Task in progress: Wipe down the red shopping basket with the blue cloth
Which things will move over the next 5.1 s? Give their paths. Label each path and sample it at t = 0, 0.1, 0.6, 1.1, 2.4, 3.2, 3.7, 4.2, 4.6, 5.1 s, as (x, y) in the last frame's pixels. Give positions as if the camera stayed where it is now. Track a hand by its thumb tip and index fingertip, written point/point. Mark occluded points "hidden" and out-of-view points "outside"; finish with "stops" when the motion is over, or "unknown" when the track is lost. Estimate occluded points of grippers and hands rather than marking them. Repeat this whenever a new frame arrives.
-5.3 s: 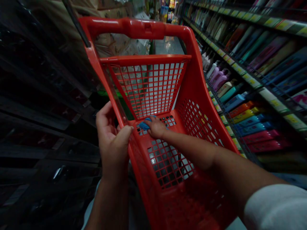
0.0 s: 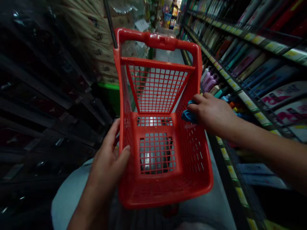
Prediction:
red shopping basket cart: (161, 125) (161, 125) (168, 122) (172, 122) (173, 116) (171, 108) (168, 106) (176, 104) (174, 104) (184, 105)
blue cloth: (190, 114) (189, 120) (214, 175) (183, 147) (194, 136) (211, 116) (212, 125) (193, 139) (245, 114) (306, 126)
left hand: (132, 140)/(120, 117) (129, 146)/(119, 125) (198, 177)/(197, 176) (199, 175)/(190, 154) (182, 169)/(174, 158) (204, 116)/(195, 109) (191, 119)/(185, 111) (206, 106)/(195, 111) (200, 109)/(188, 116) (221, 114)/(211, 114)
right hand: (193, 121)/(190, 123) (193, 125)/(190, 127) (217, 174)/(214, 162) (183, 143)/(183, 137) (196, 129)/(194, 129) (209, 115)/(215, 108) (210, 126)/(217, 119) (197, 132)/(198, 132) (239, 112)/(253, 106) (290, 121)/outside

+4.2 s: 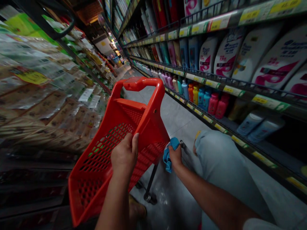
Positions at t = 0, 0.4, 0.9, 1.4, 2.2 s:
red shopping basket cart: (122, 147) (120, 149) (112, 156) (108, 157) (103, 190)
blue cloth: (169, 152) (157, 127) (173, 124) (149, 122) (127, 139)
left hand: (135, 136)/(132, 146) (132, 143)/(127, 156) (128, 151)/(133, 148) (114, 168)/(129, 169) outside
right hand: (168, 143)/(171, 141) (153, 128)/(156, 118) (166, 125)/(164, 113) (144, 138)/(136, 127) (127, 150)/(115, 147)

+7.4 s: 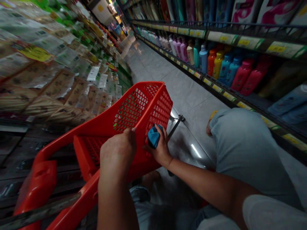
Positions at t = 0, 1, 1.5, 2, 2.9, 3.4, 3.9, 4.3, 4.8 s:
red shopping basket cart: (113, 141) (109, 140) (111, 139) (114, 136) (123, 146) (125, 146) (127, 155) (132, 153) (126, 147)
blue cloth: (154, 136) (166, 117) (178, 117) (190, 113) hidden hidden (189, 128) (191, 145) (175, 144)
left hand: (132, 131)/(129, 138) (129, 140)/(126, 145) (125, 146)/(122, 150) (120, 151)/(118, 153) (190, 163)/(193, 156) (181, 192)/(186, 190) (163, 218)/(159, 223) (193, 187)/(185, 165) (178, 177)/(166, 160)
right hand: (147, 143)/(157, 126) (165, 118)/(168, 112) (178, 113)/(181, 108) (188, 104)/(187, 104) unknown

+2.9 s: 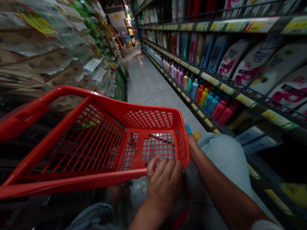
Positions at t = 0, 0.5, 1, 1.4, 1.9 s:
red shopping basket cart: (115, 142) (117, 142) (115, 154) (117, 154) (115, 145)
blue cloth: hidden hidden (180, 138) (179, 155) (164, 152)
left hand: (179, 169)/(181, 164) (167, 197)/(171, 197) (142, 229)/outside (175, 198)/(170, 174) (163, 185)/(152, 167)

